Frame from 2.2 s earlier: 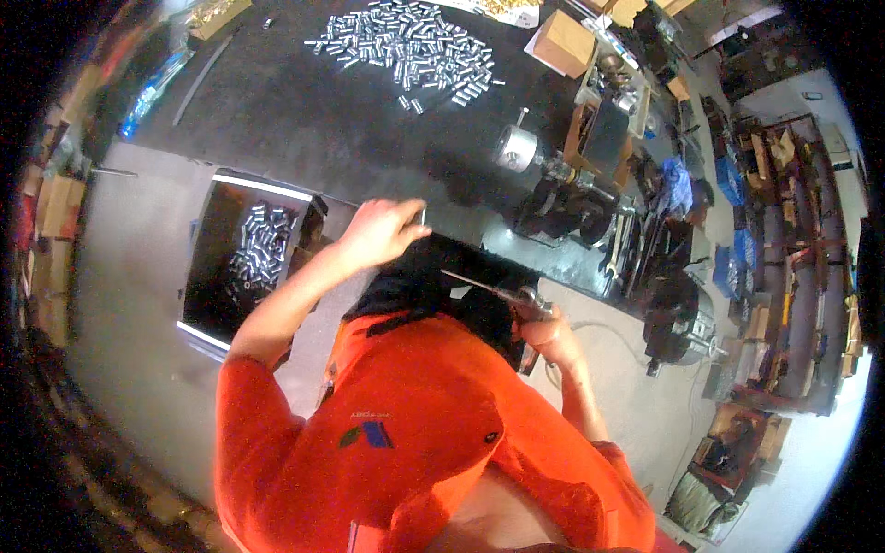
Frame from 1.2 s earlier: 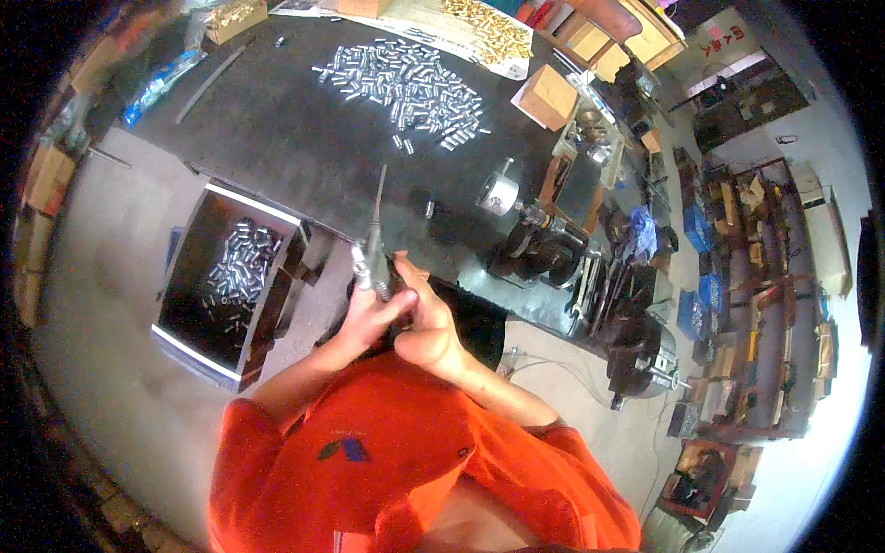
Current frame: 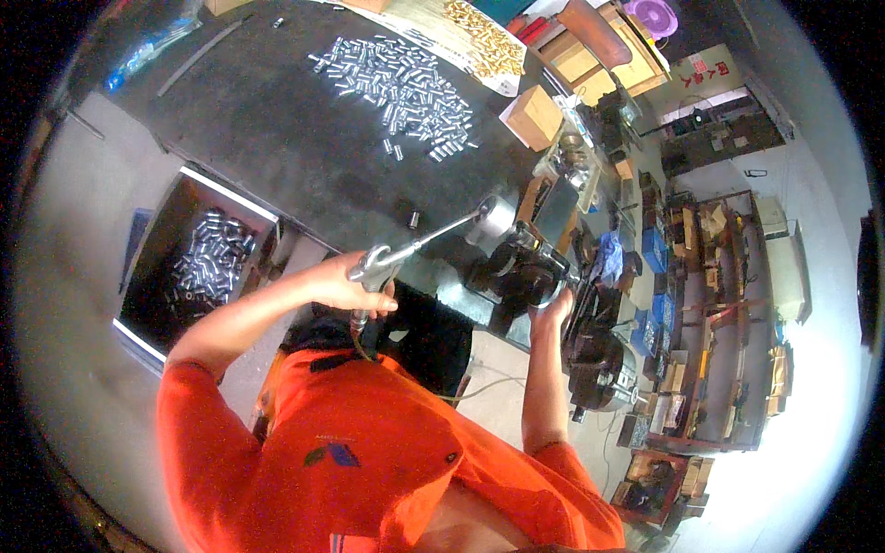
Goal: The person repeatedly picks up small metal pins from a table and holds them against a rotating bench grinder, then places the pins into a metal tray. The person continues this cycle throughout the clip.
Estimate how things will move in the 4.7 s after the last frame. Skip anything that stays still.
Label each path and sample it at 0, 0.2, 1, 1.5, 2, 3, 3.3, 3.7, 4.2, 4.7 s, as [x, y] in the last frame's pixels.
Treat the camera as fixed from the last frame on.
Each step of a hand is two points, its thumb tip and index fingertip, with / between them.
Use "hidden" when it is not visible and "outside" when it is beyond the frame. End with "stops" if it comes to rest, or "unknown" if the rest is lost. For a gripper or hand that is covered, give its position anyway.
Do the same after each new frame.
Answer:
metal air blow gun: [382, 261] [381, 261] [420, 330] [446, 354] [407, 331] stops
small metal pin: [413, 220] [413, 220] [413, 220] [413, 220] [432, 216] [477, 207] stops
left hand: [393, 308]/[387, 301] [396, 307]/[389, 300] [402, 353]/[383, 331] [350, 295]/[357, 292] [417, 225]/[418, 207] [470, 202]/[474, 200] stops
right hand: [565, 281]/[553, 272] [583, 260]/[576, 254] [408, 364]/[402, 322] [433, 376]/[430, 376] [416, 360]/[411, 339] [559, 300]/[556, 300] [596, 308]/[590, 308] [571, 267]/[566, 258] [607, 294]/[603, 294] [560, 291]/[554, 289]

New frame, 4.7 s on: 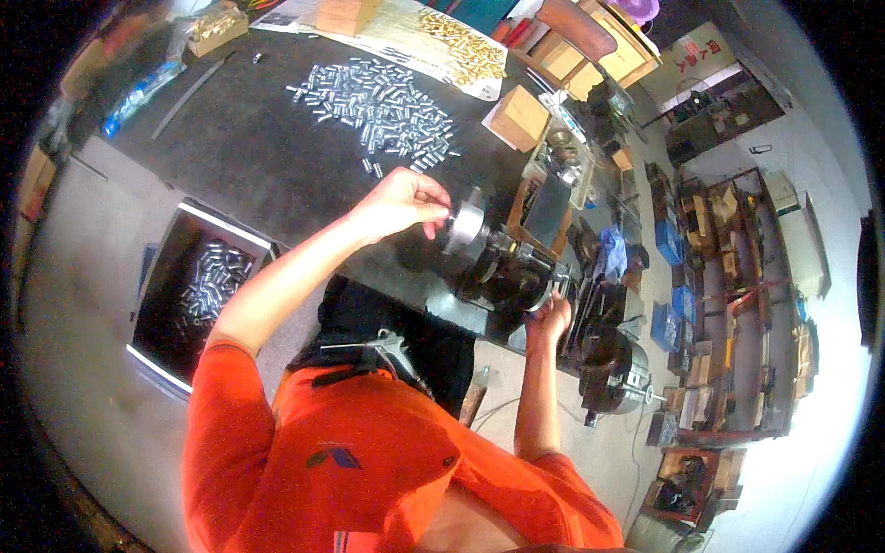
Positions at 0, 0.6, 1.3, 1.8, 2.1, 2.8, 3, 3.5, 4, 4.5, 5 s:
small metal pin: [366, 166] [366, 166] [366, 166] [372, 161] [369, 161] [450, 212] stops
left hand: [444, 212]/[448, 211] [442, 208]/[444, 210] [233, 267]/[234, 267] [366, 170]/[364, 162] [365, 173]/[363, 165] [444, 211]/[447, 210] [444, 209]/[447, 210] [444, 214]/[450, 210] stops
right hand: [560, 292]/[553, 291] [599, 304]/[592, 303] [592, 310]/[585, 308] [555, 286]/[551, 286] [557, 296]/[550, 293] [564, 310]/[558, 307] [572, 312]/[564, 311] [587, 309]/[578, 306] [565, 262]/[558, 257] [609, 268]/[599, 268] [612, 279]/[606, 279]

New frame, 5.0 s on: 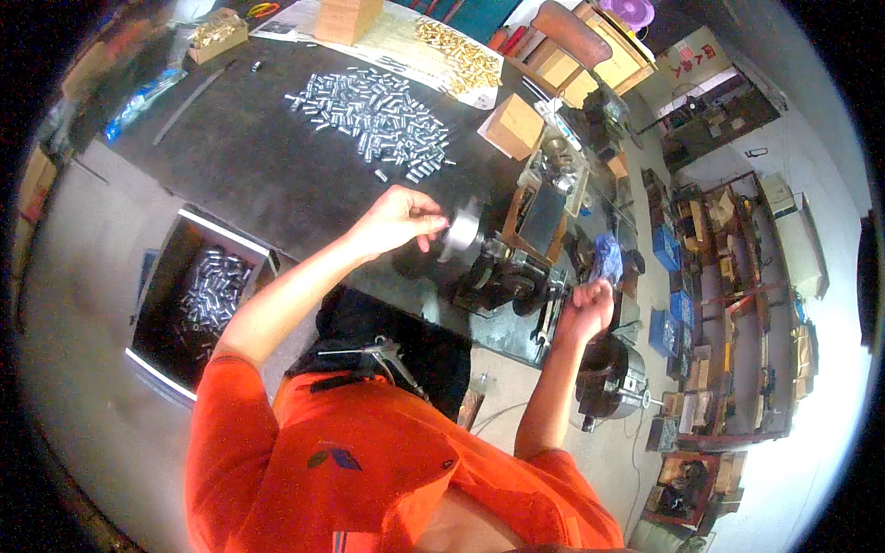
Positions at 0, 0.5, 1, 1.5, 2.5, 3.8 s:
hand-cranked spindle with chuck: [498, 252] [496, 252] [493, 253] [490, 248] [516, 250] [503, 253]
small metal pin: [447, 225] [441, 224] [445, 223] [422, 220] hidden hidden
left hand: [444, 225]/[444, 224] [450, 204]/[448, 215] [446, 211]/[446, 217] [418, 219]/[424, 208] [209, 310]/[206, 304] [256, 231]/[252, 227]
right hand: [606, 284]/[601, 284] [562, 269]/[557, 265] [559, 304]/[553, 305] [599, 271]/[595, 268] [559, 307]/[554, 305] [554, 312]/[551, 315]

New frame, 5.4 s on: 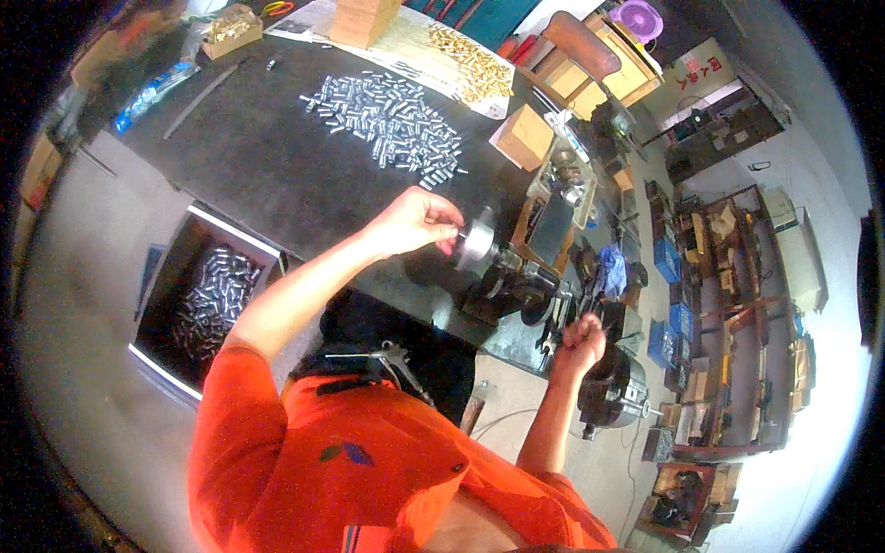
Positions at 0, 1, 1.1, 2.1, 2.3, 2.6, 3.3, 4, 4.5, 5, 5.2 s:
left hand: [455, 231]/[462, 225] [459, 233]/[462, 230] [459, 233]/[463, 229] [462, 220]/[445, 242] [463, 218]/[448, 241] [461, 217]/[449, 240] [253, 255]/[256, 264] [343, 162]/[337, 156] [368, 123]/[355, 108] [398, 139]/[388, 120] [408, 155]/[400, 139]
right hand: [595, 320]/[588, 318] [605, 272]/[598, 266] [600, 269]/[594, 264] [589, 323]/[581, 322] [561, 304]/[554, 297] [606, 281]/[600, 277] [595, 284]/[585, 277] [522, 179]/[511, 178] [466, 141]/[458, 123] [439, 145]/[434, 122] [437, 159]/[432, 136]

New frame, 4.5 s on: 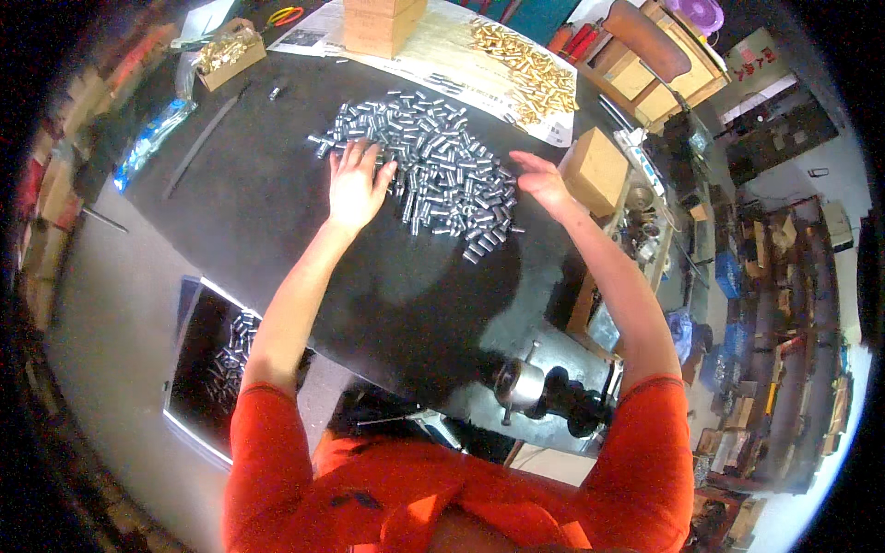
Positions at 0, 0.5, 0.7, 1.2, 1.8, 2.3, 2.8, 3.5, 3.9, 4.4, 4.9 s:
small metal pin: hidden hidden hidden hidden hidden hidden [434, 316] [507, 350] [511, 347] [507, 353] [514, 350]
bunch of silver metal pins: [456, 194] [452, 203] [460, 223] [465, 257] stops
left hand: [394, 169]/[378, 148] [433, 189]/[420, 163] [447, 212]/[436, 189] [456, 249]/[457, 227] [479, 317]/[484, 293] [426, 328]/[430, 314] [427, 328]/[433, 318] [501, 346]/[509, 342] [504, 346]/[511, 342] [501, 355]/[510, 350] [502, 355]/[509, 347]
right hand: [521, 183]/[510, 155] [487, 188]/[480, 158] [485, 208]/[478, 178] [489, 251]/[482, 221] [620, 271]/[615, 229] [652, 432]/[657, 407] [617, 414]/[616, 394] [614, 389]/[608, 378] [617, 412]/[613, 403] [670, 382]/[663, 372] [617, 399]/[610, 398]

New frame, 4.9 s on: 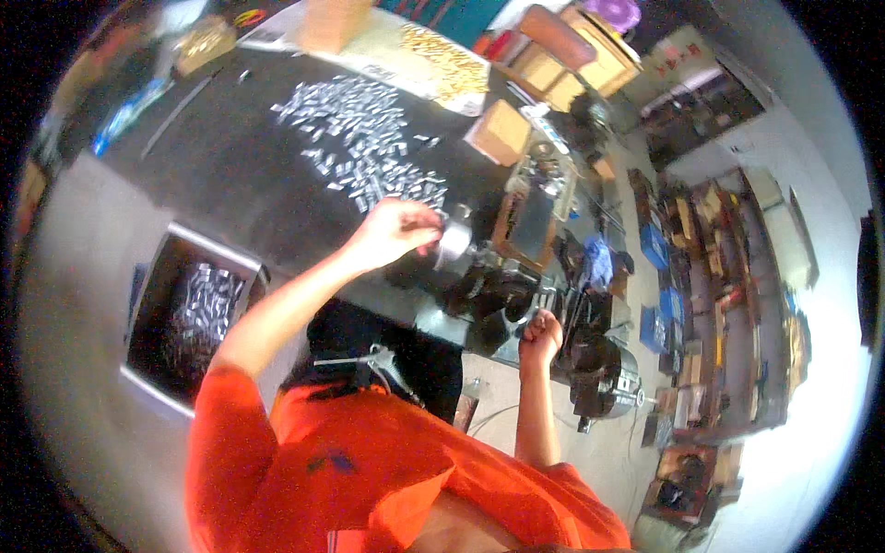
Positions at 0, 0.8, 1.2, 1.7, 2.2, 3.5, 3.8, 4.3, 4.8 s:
hand-cranked spindle with chuck: [489, 260] [512, 262] [519, 265] [487, 260] [504, 261] [485, 260] stops
small metal pin: [441, 231] [420, 234] [421, 229] [424, 229] [423, 231] hidden hidden hidden hidden
small metal pin: hidden hidden hidden hidden hidden [385, 239] [393, 240] [421, 232] [420, 234]
left hand: [431, 235]/[436, 230] [412, 241]/[421, 227] [416, 232]/[421, 227] [423, 220]/[416, 241] [423, 218]/[417, 241] [382, 245]/[376, 236] [388, 235]/[392, 232] [414, 231]/[416, 228] [413, 232]/[416, 230]
right hand: [550, 309]/[543, 309] [580, 272]/[579, 265] [579, 287]/[578, 280] [544, 271]/[535, 269] [565, 315]/[557, 314] [543, 307]/[534, 305] stops

